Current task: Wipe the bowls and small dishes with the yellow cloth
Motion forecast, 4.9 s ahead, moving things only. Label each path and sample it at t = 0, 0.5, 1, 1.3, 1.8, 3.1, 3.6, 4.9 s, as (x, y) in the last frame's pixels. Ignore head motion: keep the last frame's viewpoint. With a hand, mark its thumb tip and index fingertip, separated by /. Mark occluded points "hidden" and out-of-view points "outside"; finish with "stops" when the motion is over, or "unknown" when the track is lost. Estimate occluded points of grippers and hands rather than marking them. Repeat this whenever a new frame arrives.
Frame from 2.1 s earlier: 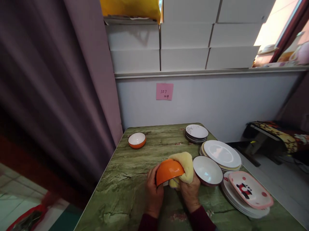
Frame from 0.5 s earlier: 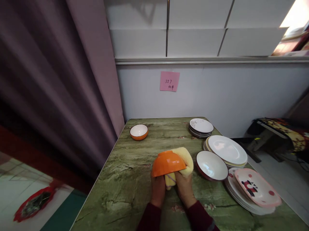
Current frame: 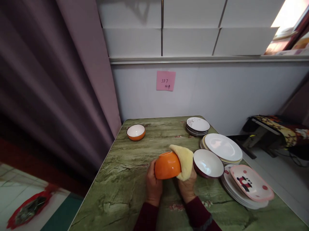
orange bowl with white interior: (168, 166) (170, 162) (168, 159) (160, 161) (159, 159) hidden (159, 158) (155, 158)
yellow cloth: (184, 161) (185, 159) (179, 163) (172, 168) (180, 149) (165, 162) (164, 158) (161, 162)
left hand: (161, 169)/(161, 161) (162, 167)/(160, 158) (166, 166)/(164, 158) (155, 161)/(158, 157) (150, 159)/(153, 153) unknown
right hand: (178, 165)/(181, 160) (177, 164)/(179, 160) (175, 160)/(175, 158) (173, 160)/(173, 157) (182, 157)/(186, 146) (172, 157)/(170, 152) (164, 166)/(165, 149) (159, 184)/(159, 154)

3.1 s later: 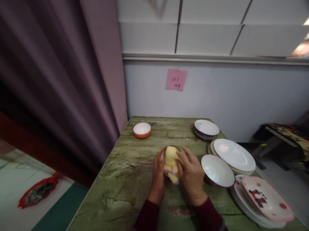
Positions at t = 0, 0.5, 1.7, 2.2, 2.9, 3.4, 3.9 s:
orange bowl with white interior: hidden (165, 158) (161, 158) (164, 159) (171, 158) (170, 164) (165, 164)
yellow cloth: (171, 164) (171, 159) (167, 163) (181, 168) (174, 171) (188, 150) hidden
right hand: (179, 160)/(177, 153) (170, 167)/(172, 150) (163, 185)/(165, 155) (185, 171)/(177, 161) (173, 174)/(169, 169) (196, 165)/(188, 151) unknown

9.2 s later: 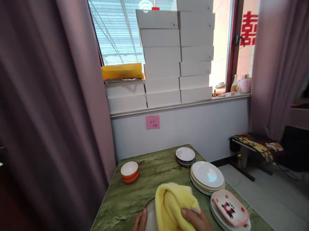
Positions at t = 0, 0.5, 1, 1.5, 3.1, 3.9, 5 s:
yellow cloth: (167, 214) (167, 205) (190, 218) (158, 216) (170, 214) outside (173, 200)
red floral bowl with white interior: (161, 213) (160, 206) (158, 217) (142, 209) (161, 216) (164, 215) (163, 226)

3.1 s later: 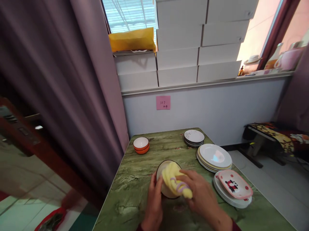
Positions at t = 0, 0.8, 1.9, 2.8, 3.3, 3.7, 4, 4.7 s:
yellow cloth: (175, 179) (176, 195) (179, 169) (189, 178) (201, 161) (185, 201) (183, 188) (183, 190)
red floral bowl with white interior: (167, 179) (170, 179) (169, 186) (173, 190) (172, 187) (173, 183) (172, 181) (174, 181)
left hand: (162, 176)/(161, 170) (164, 174)/(163, 167) (170, 176)/(166, 168) (169, 177)/(168, 171) (166, 175)/(166, 171) (174, 182)/(168, 169) (172, 179)/(169, 170) (174, 187)/(168, 167)
right hand: (186, 194)/(175, 181) (184, 208)/(177, 204) (192, 189)/(185, 165) (190, 170)/(190, 171) (197, 167)/(199, 168) (183, 184)/(180, 165) (182, 173)/(187, 160) (178, 176)/(178, 171)

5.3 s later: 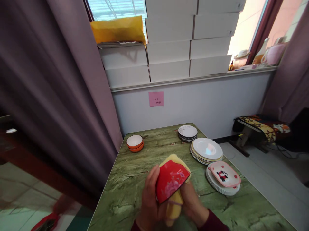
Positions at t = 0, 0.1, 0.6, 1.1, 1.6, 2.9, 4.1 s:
yellow cloth: (176, 196) (183, 172) (178, 169) (184, 174) (187, 163) (187, 171) (187, 168)
red floral bowl with white interior: (171, 180) (173, 175) (169, 180) (172, 174) (175, 171) stops
left hand: (168, 194)/(158, 171) (165, 188)/(158, 166) (169, 194)/(161, 168) (164, 181)/(159, 168) (172, 183)/(161, 168) (172, 181)/(164, 169) (174, 181)/(164, 169)
right hand: (173, 172)/(167, 171) (178, 169)/(175, 165) (184, 172)/(179, 159) (178, 170)/(176, 166) (187, 168)/(186, 158) (184, 169)/(183, 166) (184, 169)/(184, 163)

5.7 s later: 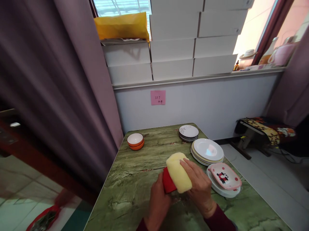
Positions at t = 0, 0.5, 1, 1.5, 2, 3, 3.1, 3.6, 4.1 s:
yellow cloth: (179, 171) (185, 176) (188, 168) (186, 166) (184, 175) (188, 165) (187, 168) (188, 166) (179, 173)
red floral bowl with white interior: (169, 180) (173, 172) (175, 175) (172, 173) (173, 169) (174, 171) (173, 171) (174, 171) (167, 179)
left hand: (171, 189)/(171, 172) (170, 179)/(171, 180) (174, 184)/(170, 170) (171, 180)/(168, 173) (170, 178)/(169, 177) (171, 178)/(171, 179) (170, 177)/(170, 180) (173, 181)/(172, 177) (165, 190)/(168, 173)
right hand: (186, 175)/(182, 162) (178, 174)/(178, 169) (189, 172)/(188, 159) (183, 171)/(185, 158) (179, 170)/(179, 167) (181, 170)/(182, 162) (178, 170)/(176, 166) (185, 171)/(184, 162) (186, 175)/(183, 161)

